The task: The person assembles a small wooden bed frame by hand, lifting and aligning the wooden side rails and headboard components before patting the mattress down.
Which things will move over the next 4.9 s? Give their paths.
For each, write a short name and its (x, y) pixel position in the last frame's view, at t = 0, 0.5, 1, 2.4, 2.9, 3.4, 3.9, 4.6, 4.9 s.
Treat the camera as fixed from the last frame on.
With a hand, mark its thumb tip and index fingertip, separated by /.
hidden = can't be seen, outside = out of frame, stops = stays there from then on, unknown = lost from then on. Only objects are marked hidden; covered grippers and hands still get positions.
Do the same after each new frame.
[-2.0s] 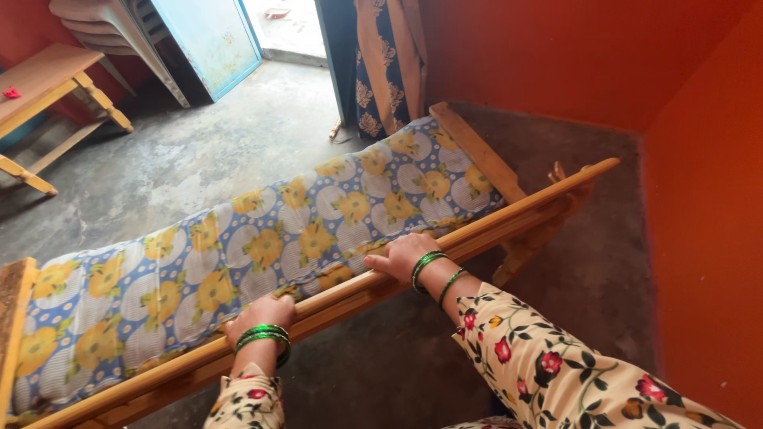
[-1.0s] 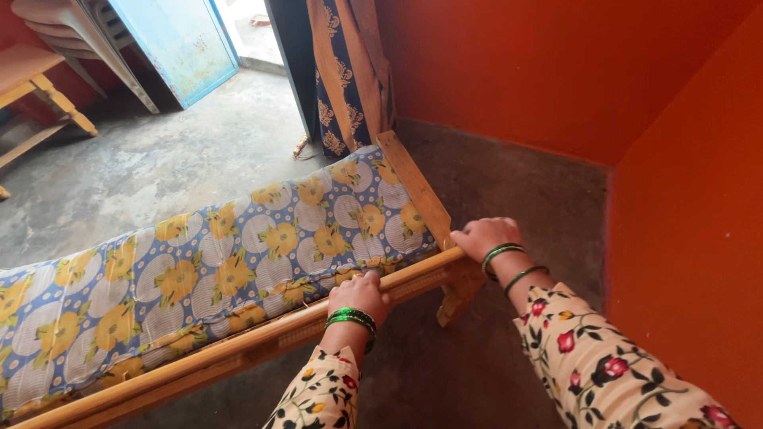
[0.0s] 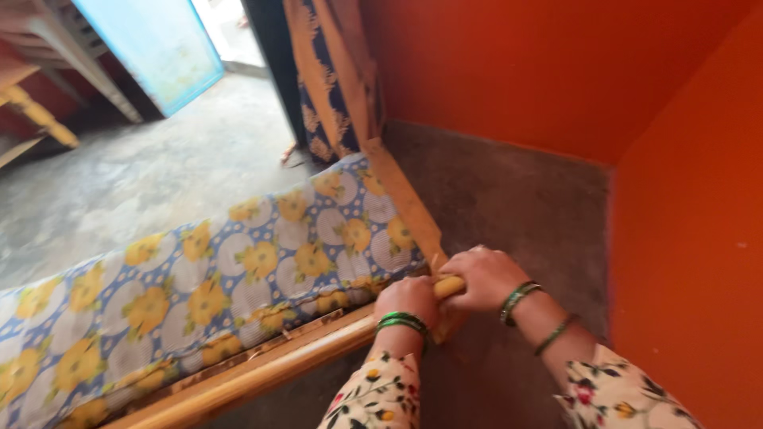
wooden bed frame with floral mattress: (215, 298) (182, 321) (116, 375) outside outside outside outside outside outside
left hand: (435, 295)/(430, 287) (408, 294)/(398, 266) (423, 319)/(423, 314) (433, 408)/(434, 396) outside outside outside/(385, 428) outside outside
right hand: (448, 301)/(440, 270) (441, 273)/(437, 273) (461, 307)/(450, 302) (496, 422)/(501, 384) outside outside outside outside outside

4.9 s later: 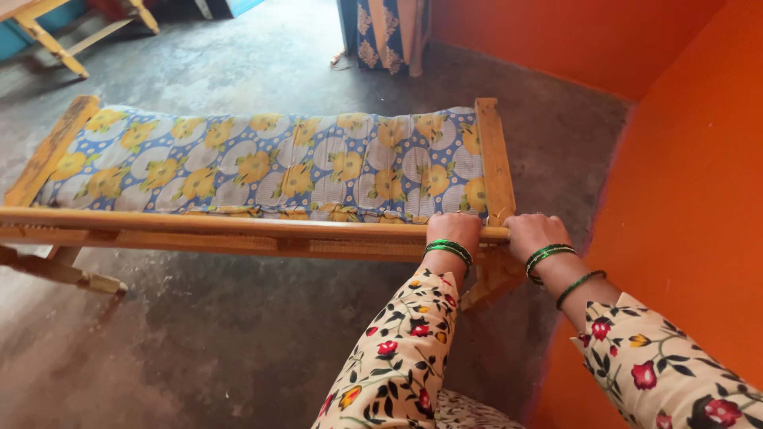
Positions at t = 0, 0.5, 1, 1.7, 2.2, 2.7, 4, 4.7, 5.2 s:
wooden bed frame with floral mattress: (274, 193) (262, 216) (261, 210) (241, 222) (218, 240) (152, 268) (112, 278) (93, 274) (36, 253)
left hand: (468, 228)/(470, 230) (504, 250)/(498, 247) (499, 258)/(497, 257) (524, 282)/(522, 278) (513, 336)/(511, 328) (296, 335)/(307, 313) (133, 338)/(136, 302) (75, 336)/(69, 299) outside
right hand: (515, 233)/(509, 233) (505, 259)/(508, 252) (504, 280)/(510, 267) (531, 292)/(533, 279) (511, 355)/(522, 337) (365, 372)/(413, 330) (220, 367)/(253, 335) (120, 344)/(147, 323) (1, 309)/(38, 276)

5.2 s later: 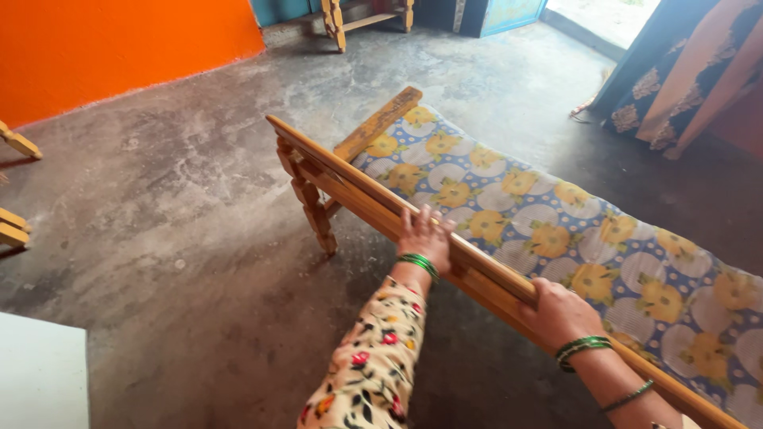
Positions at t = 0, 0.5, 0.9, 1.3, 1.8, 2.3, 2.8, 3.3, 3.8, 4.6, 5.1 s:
wooden bed frame with floral mattress: (548, 262) (493, 238) (504, 224) (492, 216) (435, 178) (431, 171) (428, 153) (360, 143) (346, 139) (344, 115) (367, 90)
left hand: (445, 258)/(449, 216) (453, 241)/(427, 232) (420, 202)/(409, 205) (379, 181)/(370, 184) (337, 139)/(325, 138) (325, 128)/(316, 125) (317, 127)/(308, 135) (301, 129)/(294, 133) (300, 119)/(296, 121) (296, 106)/(298, 99) (326, 68)/(329, 50)
right hand: (518, 302)/(534, 279) (455, 272)/(465, 258) (408, 235)/(422, 225) (381, 213)/(390, 205) (344, 178)/(358, 145) (343, 173)/(360, 144) (333, 165)/(345, 156) (316, 162)/(333, 159) (290, 144)/(314, 153) (300, 130)/(312, 141) (316, 83)/(331, 84)

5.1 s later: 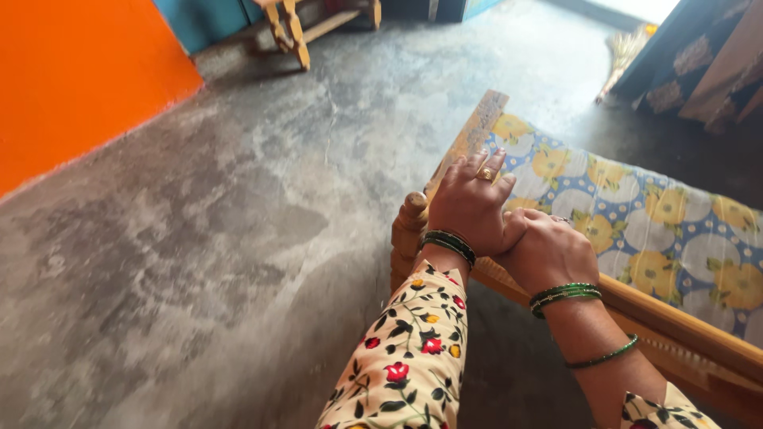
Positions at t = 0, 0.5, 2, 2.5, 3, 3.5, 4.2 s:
wooden bed frame with floral mattress: (662, 274) (622, 199) outside outside outside outside outside
left hand: (518, 213)/(508, 174) (516, 143)/(519, 101) (503, 141)/(487, 145) (494, 154)/(484, 160) outside outside outside
right hand: (495, 235)/(512, 227) (488, 179)/(514, 140) (740, 281)/(732, 300) outside outside outside outside

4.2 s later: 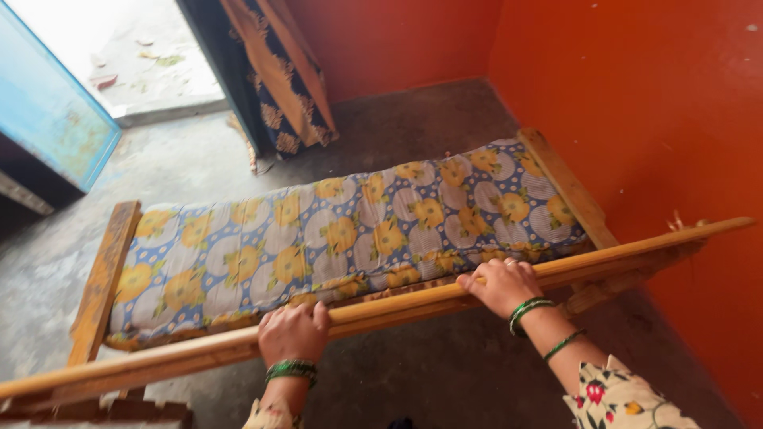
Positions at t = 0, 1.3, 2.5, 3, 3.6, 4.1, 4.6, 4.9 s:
wooden bed frame with floral mattress: (352, 262) (459, 221) (443, 220) (442, 219) (456, 211) (450, 217) (446, 230) (445, 228)
left hand: (320, 302)/(310, 318) (598, 227)/(574, 241) (602, 225)/(575, 243) (607, 225)/(575, 244) (608, 223)/(575, 241) (600, 219)/(560, 203) (586, 217)/(562, 191) (591, 213)/(577, 185)
right hand: (460, 280)/(477, 283) (630, 228)/(633, 231) (622, 231)/(631, 238) (638, 217)/(651, 222) (640, 201)/(653, 197) (585, 213)/(599, 191) (588, 220)/(594, 201) (594, 214)/(587, 199)

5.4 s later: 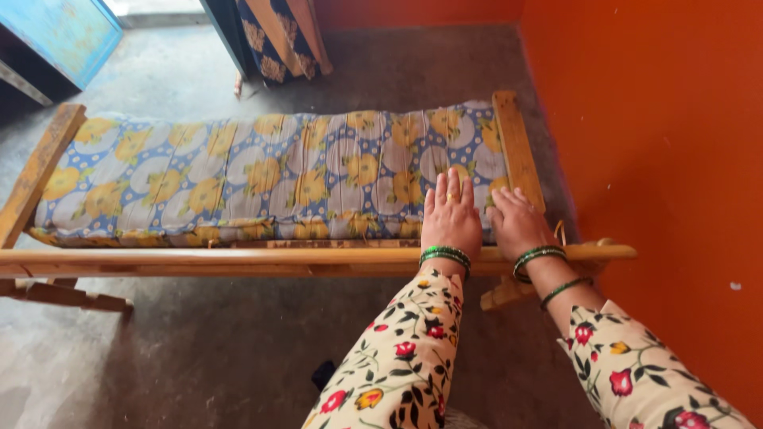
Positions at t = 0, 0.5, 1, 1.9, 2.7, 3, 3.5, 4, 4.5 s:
wooden bed frame with floral mattress: (280, 205) (280, 205) (280, 205) (280, 205) (284, 208) (285, 202) (290, 201) (316, 189) (313, 189)
left hand: (474, 208)/(466, 176) (473, 212)/(465, 180) (471, 210)/(464, 179) (471, 211)/(460, 183) (470, 214)/(467, 185) (471, 216)/(470, 187) (535, 237)/(514, 203) (579, 212)/(546, 184) (566, 200)/(528, 203)
right hand: (491, 209)/(495, 191) (489, 213)/(493, 192) (489, 212)/(496, 190) (485, 217)/(493, 195) (574, 227)/(592, 239) (571, 234)/(593, 241) (591, 225)/(595, 229) (569, 220)/(570, 218) (551, 217)/(555, 217)

